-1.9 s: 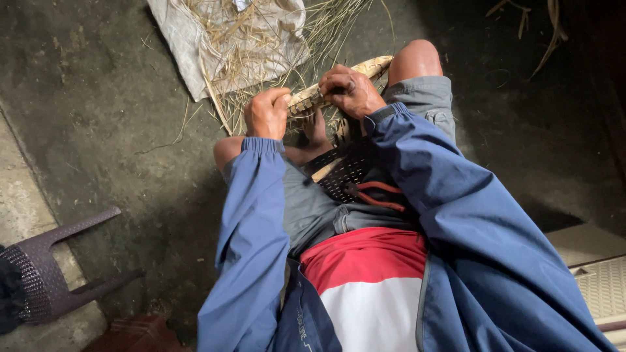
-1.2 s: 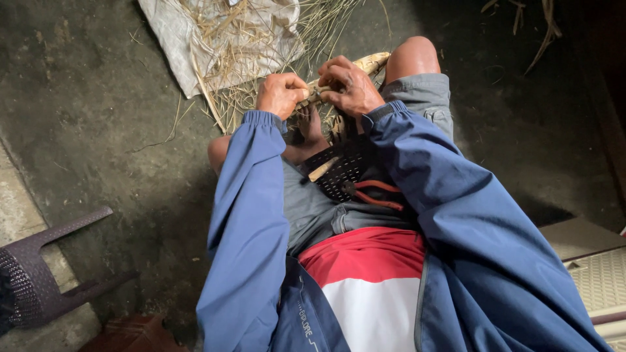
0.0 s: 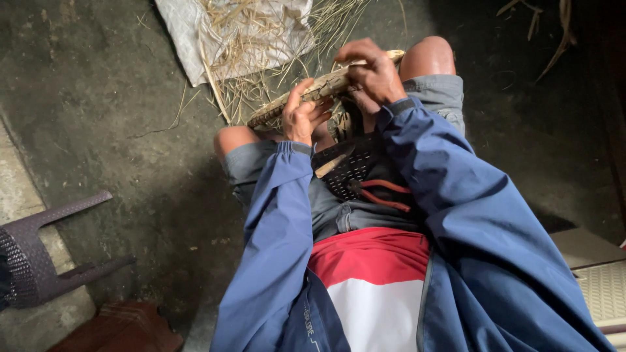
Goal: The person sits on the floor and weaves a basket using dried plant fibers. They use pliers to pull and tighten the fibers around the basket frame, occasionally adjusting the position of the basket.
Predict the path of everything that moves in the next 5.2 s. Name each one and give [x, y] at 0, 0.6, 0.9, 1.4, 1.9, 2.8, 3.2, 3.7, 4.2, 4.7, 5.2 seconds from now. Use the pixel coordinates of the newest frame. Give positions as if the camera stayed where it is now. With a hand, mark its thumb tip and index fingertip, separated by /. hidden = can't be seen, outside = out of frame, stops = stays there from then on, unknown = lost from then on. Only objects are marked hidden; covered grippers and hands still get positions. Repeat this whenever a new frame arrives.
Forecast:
thin binding fiber strip: hidden hidden hidden [331, 79] [329, 82] [330, 84] [330, 89] [329, 96] stops
left hand: [312, 109]/[310, 79] [317, 104]/[314, 79] [322, 103]/[314, 81] [325, 94]/[314, 84] [325, 96]/[314, 86] [325, 93]/[316, 84] [321, 93]/[314, 81] [322, 96]/[316, 83] stops
right hand: [351, 71]/[338, 64] [335, 78]/[343, 77] [342, 67]/[348, 72] [342, 58]/[337, 66] [335, 57]/[333, 72] [332, 72]/[329, 75] [326, 66]/[327, 68] [332, 102]/[334, 97] [337, 97]/[342, 97] [334, 102]/[335, 102] [337, 103]/[343, 103]

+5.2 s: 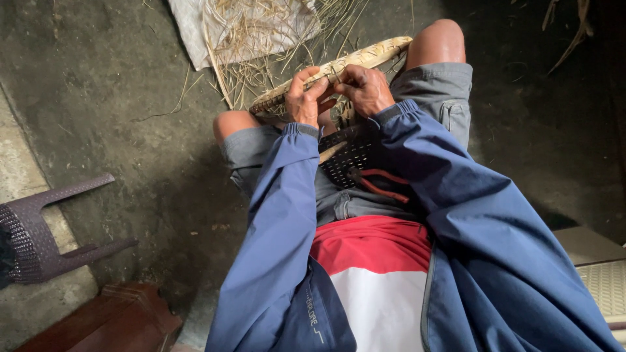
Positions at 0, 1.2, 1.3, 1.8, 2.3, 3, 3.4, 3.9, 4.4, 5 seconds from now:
right hand: [338, 87]/[344, 87] [342, 79]/[344, 81] [341, 81]/[344, 83] [350, 89]/[344, 82] [326, 83]/[333, 89] [328, 97]/[333, 96] [334, 91]/[333, 95] [337, 93]/[336, 96] [329, 95]/[333, 95] [330, 104]/[334, 108]

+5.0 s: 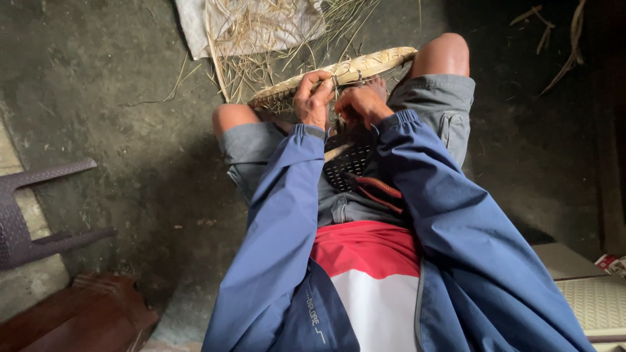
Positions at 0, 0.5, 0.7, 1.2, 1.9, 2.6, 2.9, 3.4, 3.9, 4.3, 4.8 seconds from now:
round woven bamboo basket tray: [333, 75] [336, 74] [336, 74] [334, 75] [325, 74] [314, 73] [312, 72] [314, 72] [312, 70] [312, 67] [312, 64]
red-handled pliers: [373, 190] [373, 190] [373, 190] [373, 190] [373, 190] [373, 190] [373, 190] [373, 190] [367, 184] [368, 190] [369, 106]
thin binding fiber strip: [335, 90] [340, 88] [340, 88] [340, 88] [332, 87] [321, 80] [317, 79] [318, 78] [317, 75] [315, 68] [315, 66]
left hand: [330, 80]/[329, 74] [338, 86]/[327, 74] [338, 86]/[328, 75] [338, 85]/[328, 75] [323, 91]/[315, 85] [323, 82]/[326, 82] [322, 81]/[326, 86] [323, 77]/[321, 88] [323, 77]/[325, 81] [317, 71]/[322, 75] [316, 68]/[320, 70]
right hand: [336, 104]/[340, 109] [339, 103]/[335, 101] [341, 103]/[336, 104] [340, 99]/[337, 99] [333, 97]/[332, 102] [337, 88]/[341, 87] [325, 71]/[341, 63] [327, 65]/[341, 55] [361, 179]/[369, 168] [365, 193]/[370, 189] [365, 154]/[355, 125]

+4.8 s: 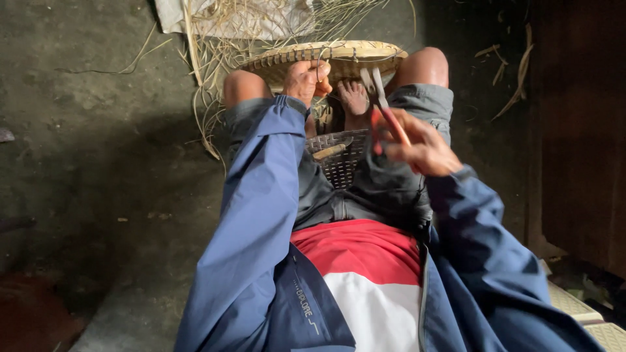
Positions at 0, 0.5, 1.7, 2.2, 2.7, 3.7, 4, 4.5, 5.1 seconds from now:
red-handled pliers: [381, 110] [351, 89] [342, 81] [342, 82] [342, 84] [342, 84] [348, 87] [380, 129] [357, 197]
right hand: [389, 154]/[378, 125] [351, 117]/[354, 111] [335, 112]/[338, 106] [338, 114]/[334, 99] [334, 116]/[330, 101] [339, 113]/[347, 81] [347, 121]/[341, 92] [370, 160]/[374, 143] [343, 177]/[356, 180]

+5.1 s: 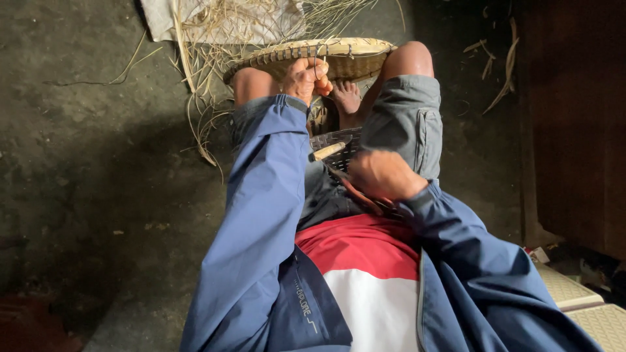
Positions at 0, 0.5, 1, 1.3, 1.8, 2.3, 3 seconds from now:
round woven bamboo basket tray: [312, 57] [314, 55] [316, 53] [320, 49] [325, 46] [325, 42] [336, 33]
thin binding fiber strip: [325, 59] [324, 59] [327, 57] [331, 57] [334, 53] [327, 32] [330, 29]
left hand: [326, 66]/[326, 65] [324, 68]/[322, 65] [325, 67]/[323, 65] [311, 56]/[308, 65] [320, 50]/[316, 42] [329, 45]/[314, 37] [332, 42]/[324, 34]
right hand: [347, 173]/[360, 175] [325, 81]/[327, 81] [331, 77]/[331, 80] [342, 84]/[338, 81] [339, 80]/[339, 77] [354, 36]/[336, 25] [351, 16]/[352, 18]

